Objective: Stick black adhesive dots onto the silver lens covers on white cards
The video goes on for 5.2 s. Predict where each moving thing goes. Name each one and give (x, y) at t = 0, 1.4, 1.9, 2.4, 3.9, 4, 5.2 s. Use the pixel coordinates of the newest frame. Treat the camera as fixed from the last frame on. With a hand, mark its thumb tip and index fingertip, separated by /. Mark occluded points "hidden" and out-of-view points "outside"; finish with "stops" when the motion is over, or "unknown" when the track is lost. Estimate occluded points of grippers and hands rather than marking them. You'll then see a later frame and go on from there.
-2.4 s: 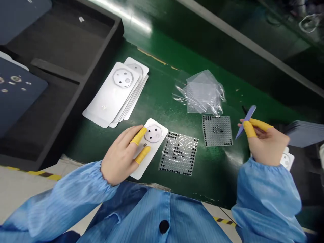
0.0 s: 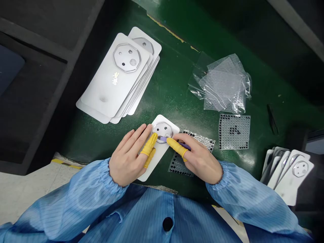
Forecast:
white card with silver lens cover: (156, 148) (147, 207) hidden hidden (298, 189) stops
purple tweezers: (175, 142) (261, 133) (258, 133) (265, 143) stops
clear sheet of black adhesive dots: (191, 154) (191, 154) (191, 154) hidden (194, 157) (194, 156) (198, 158)
right hand: (184, 149)/(166, 144) (259, 133)/(256, 129) (255, 135)/(253, 127) (304, 181)/(307, 156) (189, 166)/(189, 156) (190, 165)/(190, 156) (192, 168)/(188, 164)

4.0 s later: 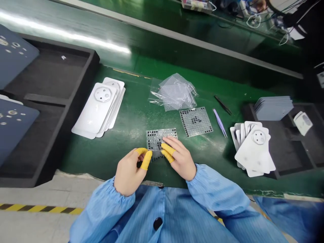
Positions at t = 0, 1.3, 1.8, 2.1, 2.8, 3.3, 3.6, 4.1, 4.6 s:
white card with silver lens cover: (95, 109) (95, 109) (95, 109) (97, 103) (151, 164) (156, 171) (154, 172) (155, 175) (153, 170)
clear sheet of black adhesive dots: (161, 144) (158, 141) (157, 144) (153, 139) stops
left hand: (150, 153)/(148, 153) (155, 153)/(155, 143) (148, 152)/(151, 142) (100, 108)/(94, 96) (159, 155)/(157, 148) (165, 163)/(165, 153) (162, 167)/(161, 167) (166, 171)/(167, 160) (164, 166)/(164, 159)
right hand: (164, 154)/(158, 145) (164, 156)/(157, 151) (164, 148)/(159, 148) (165, 151)/(160, 149) (171, 146)/(166, 141) (173, 161)/(158, 150) (174, 163)/(156, 151) (177, 166)/(160, 152) (175, 153)/(160, 143)

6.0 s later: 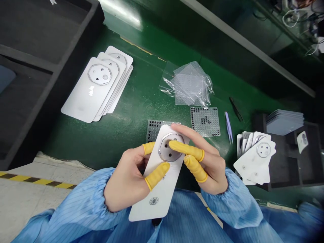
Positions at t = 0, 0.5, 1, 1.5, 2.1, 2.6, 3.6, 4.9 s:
white card with silver lens cover: (159, 173) (156, 176) (135, 162) (118, 140) (127, 137) (128, 138) (129, 137) (126, 135)
purple tweezers: (229, 128) (229, 128) (229, 128) (229, 127) (218, 118) (136, 130) (133, 129) (132, 122)
left hand: (173, 170)/(174, 156) (168, 155)/(170, 156) (146, 142)/(145, 137) (122, 133)/(119, 114) (120, 143)/(121, 140) (123, 145)/(120, 140) (124, 144)/(123, 140) (123, 142)/(122, 128)
right hand: (189, 158)/(173, 146) (181, 148)/(179, 139) (203, 135)/(202, 120) (227, 122)/(230, 124) (225, 115)/(222, 107) (152, 136)/(142, 129) (142, 142)/(130, 126) (141, 130)/(136, 125)

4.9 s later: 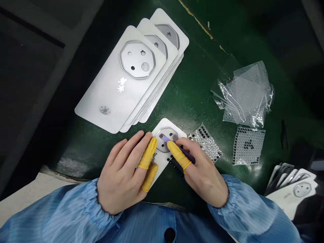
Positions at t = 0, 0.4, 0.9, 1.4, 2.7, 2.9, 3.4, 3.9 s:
white card with silver lens cover: (158, 155) (159, 152) (157, 158) (156, 176) hidden (181, 223) (172, 183) (172, 177)
purple tweezers: (178, 149) (181, 149) (191, 142) (231, 138) (304, 165) (323, 191) (194, 183) (193, 184)
left hand: (152, 162)/(155, 145) (154, 161)/(151, 155) (153, 164)/(148, 154) (141, 158)/(148, 147) outside/(229, 199) (169, 182)/(160, 165) (167, 190)/(169, 185) (166, 190)/(170, 180)
right hand: (181, 154)/(173, 144) (182, 156)/(175, 148) (196, 152)/(189, 144) (232, 146)/(221, 138) (307, 167)/(305, 158) outside/(321, 180) (199, 192)/(191, 180) (197, 191)/(190, 181)

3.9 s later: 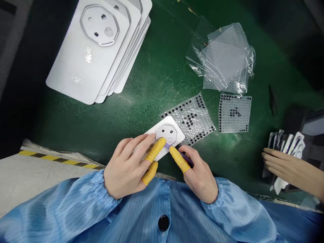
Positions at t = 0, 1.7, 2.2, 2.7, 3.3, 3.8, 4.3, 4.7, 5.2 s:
white card with silver lens cover: (156, 146) (137, 148) (157, 184) outside (263, 166) (268, 169) stops
white card with silver lens cover: (89, 51) (89, 51) (89, 51) (89, 51) (89, 51) (89, 51) (89, 51) (89, 51) (94, 47)
purple tweezers: (180, 154) (277, 120) (265, 127) stops
clear sheet of black adhesive dots: (189, 122) (189, 122) (189, 122) (189, 122) (195, 127) (199, 145) (214, 153) (202, 157) (205, 150)
left hand: (153, 161)/(156, 151) (148, 155)/(132, 113) unknown
right hand: (185, 160)/(176, 150) (264, 129)/(281, 119) (281, 131)/(283, 121) unknown

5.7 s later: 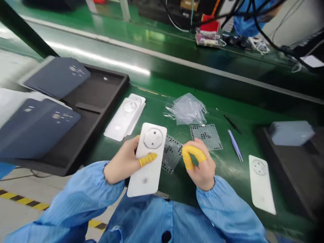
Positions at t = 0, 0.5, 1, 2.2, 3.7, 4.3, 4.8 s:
white card with silver lens cover: (148, 160) (168, 181) (166, 184) (167, 189) (148, 159) (147, 157) (147, 156)
purple tweezers: (235, 145) (235, 145) (235, 145) (235, 145) hidden (160, 146) (158, 148)
left hand: (158, 153)/(153, 145) (178, 177)/(175, 160) (176, 179)/(176, 166) (177, 180)/(175, 175) (147, 160)/(142, 158) (146, 159)/(141, 155) (146, 158)/(143, 149)
right hand: (185, 154)/(182, 151) (187, 173)/(178, 166) (186, 173)/(176, 166) (188, 179)/(174, 167) unknown

